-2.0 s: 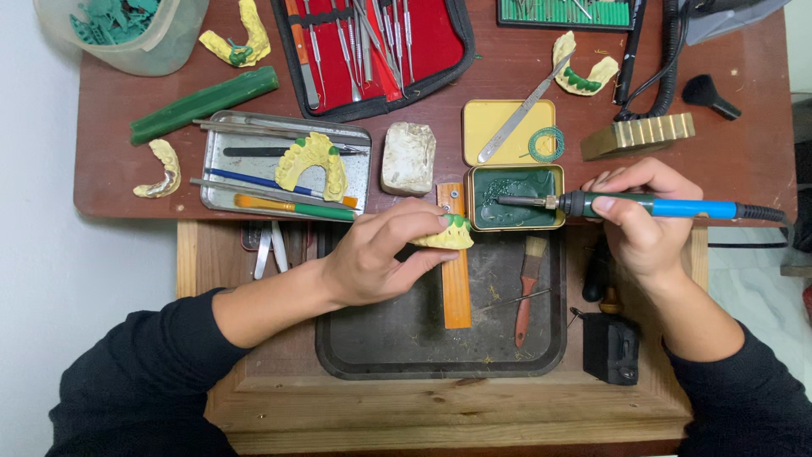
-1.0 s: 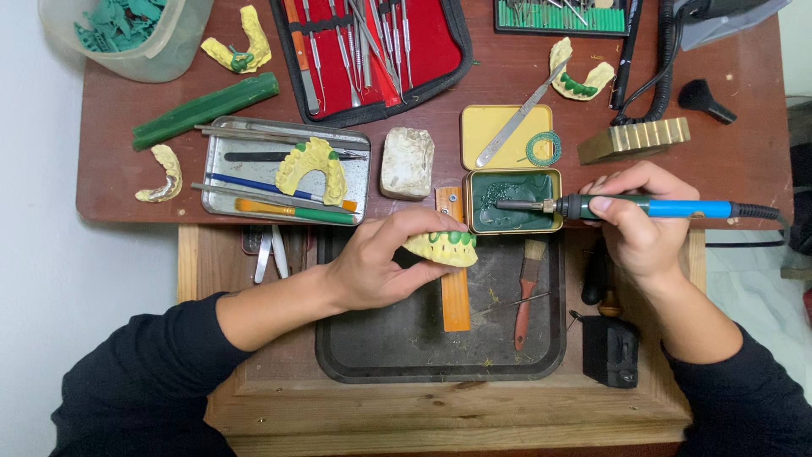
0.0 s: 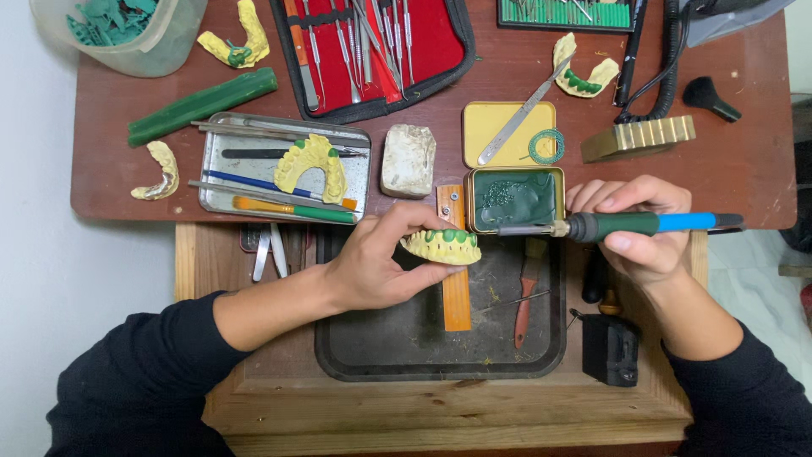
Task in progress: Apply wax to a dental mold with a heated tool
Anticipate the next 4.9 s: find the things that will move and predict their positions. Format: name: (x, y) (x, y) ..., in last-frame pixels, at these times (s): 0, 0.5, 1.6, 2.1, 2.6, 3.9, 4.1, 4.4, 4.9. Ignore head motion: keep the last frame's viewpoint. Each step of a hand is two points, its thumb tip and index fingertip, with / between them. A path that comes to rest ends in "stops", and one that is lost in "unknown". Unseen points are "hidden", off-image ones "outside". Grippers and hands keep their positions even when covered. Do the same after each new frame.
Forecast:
right hand: (611, 242)/(606, 209) (596, 250)/(596, 213) stops

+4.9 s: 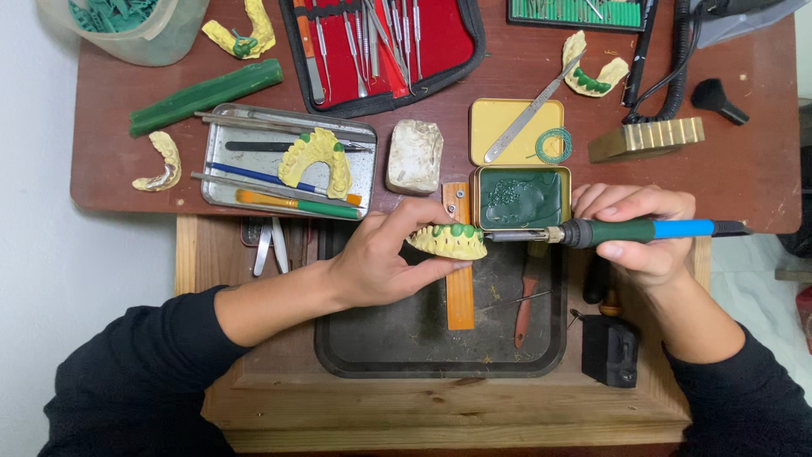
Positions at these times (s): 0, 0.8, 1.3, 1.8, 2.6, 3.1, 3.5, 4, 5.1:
yellow dental mold with green wax: (448, 241) (448, 241) (449, 241) (448, 241) (448, 243) (454, 261) (451, 259) (450, 262) (440, 256)
blue and green soldering iron: (613, 232) (612, 230) (612, 230) (612, 229) (618, 224) (628, 214) stops
left hand: (459, 264)/(445, 219) (460, 264)/(446, 219) (460, 265)/(446, 220) (459, 265)/(445, 218) (459, 266)/(446, 221) (461, 277)/(437, 241) (450, 275)/(432, 238) (453, 284)/(428, 240) (424, 278)/(426, 232)
right hand: (602, 252)/(603, 217) (603, 253)/(602, 216) (603, 252)/(604, 215) (602, 249)/(604, 213) (613, 243)/(611, 208) (632, 232)/(632, 199) stops

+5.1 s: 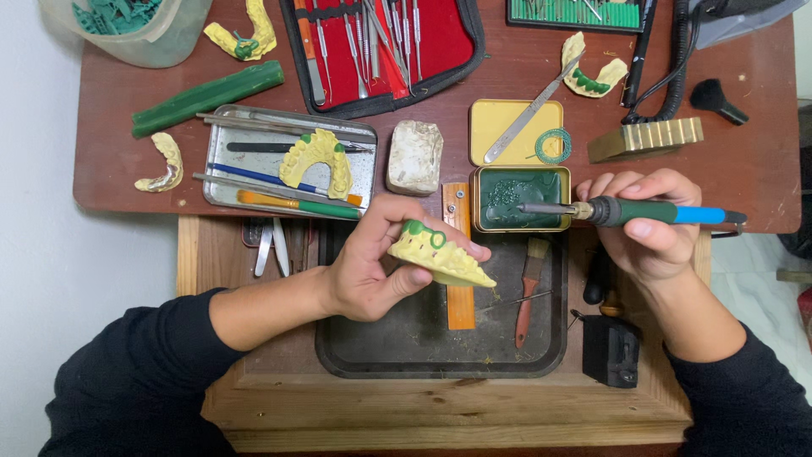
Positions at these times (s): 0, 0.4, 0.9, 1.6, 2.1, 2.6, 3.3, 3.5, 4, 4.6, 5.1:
yellow dental mold with green wax: (440, 255) (438, 248) (428, 241) (453, 259) (447, 248) (432, 254) (427, 262) (426, 263) (427, 262) (439, 248) (449, 240)
left hand: (425, 277)/(427, 232) (425, 269)/(424, 219) (435, 263)/(414, 225) (442, 274)/(416, 242) (429, 262)/(431, 207) (435, 303)/(455, 212) (413, 295)/(481, 217) (415, 290)/(480, 218) (411, 273)/(482, 224) (451, 265)/(482, 205) (448, 244)/(463, 221)
right hand: (632, 229)/(631, 197) (632, 228)/(631, 198) (632, 228)/(633, 195) (637, 222)/(636, 194) (636, 225)/(635, 194) (635, 224)/(635, 194) (635, 223)/(634, 195) (635, 225)/(634, 194) (635, 223)/(634, 193) (628, 228)/(629, 199) (601, 208)/(613, 198)

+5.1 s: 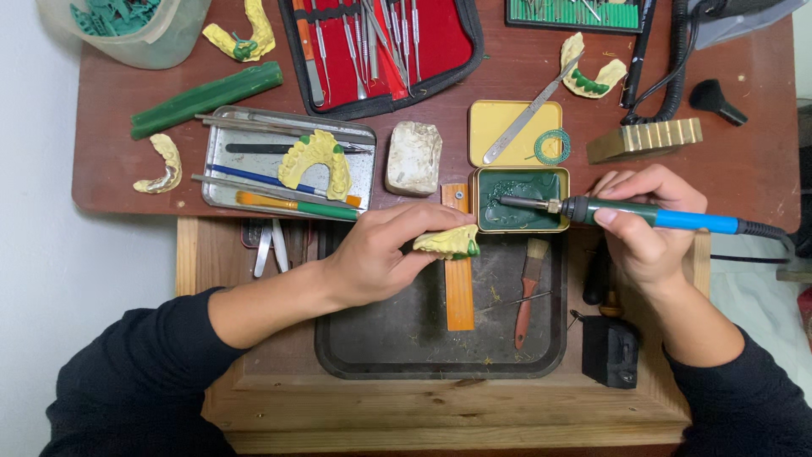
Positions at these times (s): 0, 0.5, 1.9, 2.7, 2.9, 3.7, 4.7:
blue and green soldering iron: (633, 213) (634, 212) (634, 209) (623, 228) (613, 236) stops
left hand: (447, 245)/(462, 222) (440, 236)/(464, 217) (434, 245)/(462, 225) (433, 234)/(460, 223) stops
right hand: (600, 209)/(612, 198) (600, 206)/(612, 200) (602, 202)/(613, 196) (620, 246)/(619, 211) (600, 258)/(602, 223) (592, 262)/(595, 226) (591, 262)/(593, 226)

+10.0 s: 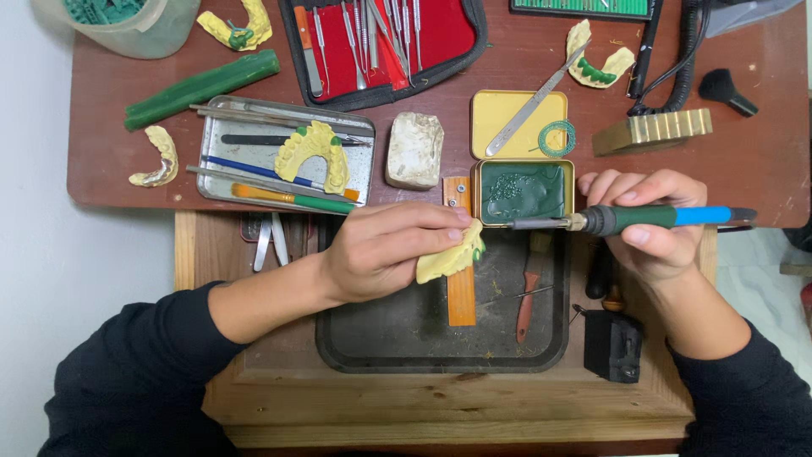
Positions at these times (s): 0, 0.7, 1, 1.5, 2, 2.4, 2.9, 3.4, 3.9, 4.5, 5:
yellow dental mold with green wax: (452, 255) (448, 263) (446, 266) (444, 271) (444, 279) (442, 278) (437, 267) (429, 270) (430, 260) (435, 257) (436, 264)
left hand: (447, 248)/(459, 238) (435, 271)/(447, 265) (434, 281)/(444, 276) (431, 283)/(444, 278) (428, 277)/(447, 266) (432, 284)/(446, 263) (435, 288)/(415, 264) (427, 287)/(397, 265) (422, 269)/(406, 258) (423, 281)/(404, 260) (429, 266)/(422, 254)

